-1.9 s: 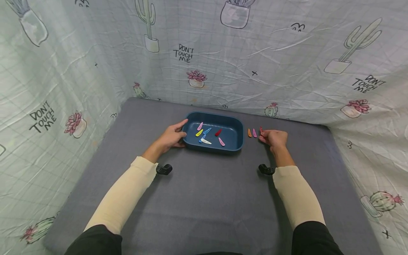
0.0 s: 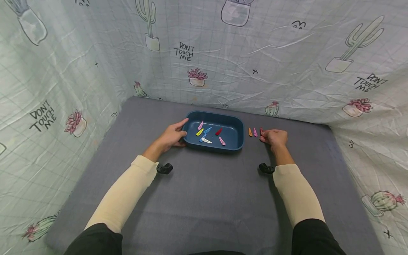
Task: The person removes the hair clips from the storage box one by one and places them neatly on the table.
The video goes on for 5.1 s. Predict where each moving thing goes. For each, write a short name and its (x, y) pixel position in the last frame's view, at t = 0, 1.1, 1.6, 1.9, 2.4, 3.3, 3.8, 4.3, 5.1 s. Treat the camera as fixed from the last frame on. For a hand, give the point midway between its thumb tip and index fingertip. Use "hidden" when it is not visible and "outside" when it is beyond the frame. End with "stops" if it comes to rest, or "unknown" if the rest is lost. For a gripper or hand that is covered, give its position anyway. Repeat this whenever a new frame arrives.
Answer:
right hand: (261, 134) (261, 134) (261, 134) (263, 134) (260, 135) (249, 133) (241, 132) (234, 132) (226, 135)

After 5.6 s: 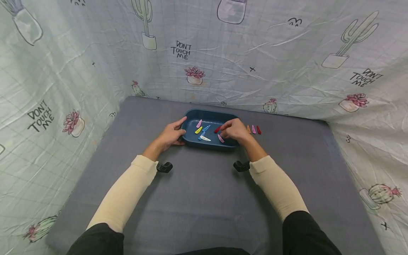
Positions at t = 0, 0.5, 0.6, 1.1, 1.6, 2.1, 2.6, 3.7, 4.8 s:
light pink hair clip: (221, 138) (221, 138) (221, 138) (221, 138) (221, 138) hidden hidden (217, 139) (224, 131)
right hand: (220, 133) (219, 136) (219, 135) (217, 135) (215, 135) (211, 135) (211, 135) (219, 139) (225, 131)

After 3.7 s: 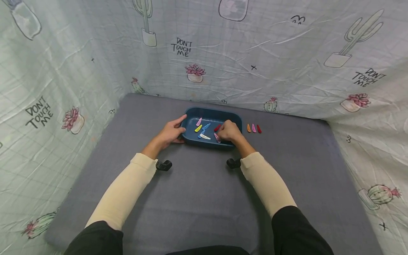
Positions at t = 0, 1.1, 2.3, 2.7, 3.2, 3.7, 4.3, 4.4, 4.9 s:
light pink hair clip: (217, 137) (224, 129) (244, 123) (249, 121) (253, 120) (257, 119) (260, 120) stops
right hand: (219, 138) (225, 130) (241, 124) (247, 122) (251, 121) (255, 121) (259, 121) stops

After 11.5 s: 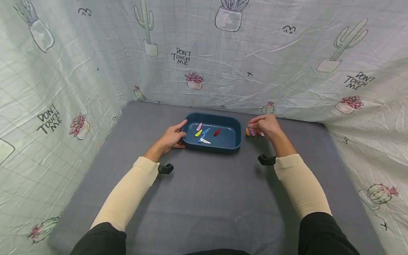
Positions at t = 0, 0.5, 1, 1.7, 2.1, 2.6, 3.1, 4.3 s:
right hand: (249, 123) (237, 124) (226, 127) (212, 131) (207, 135) (203, 137) (203, 137) (199, 140)

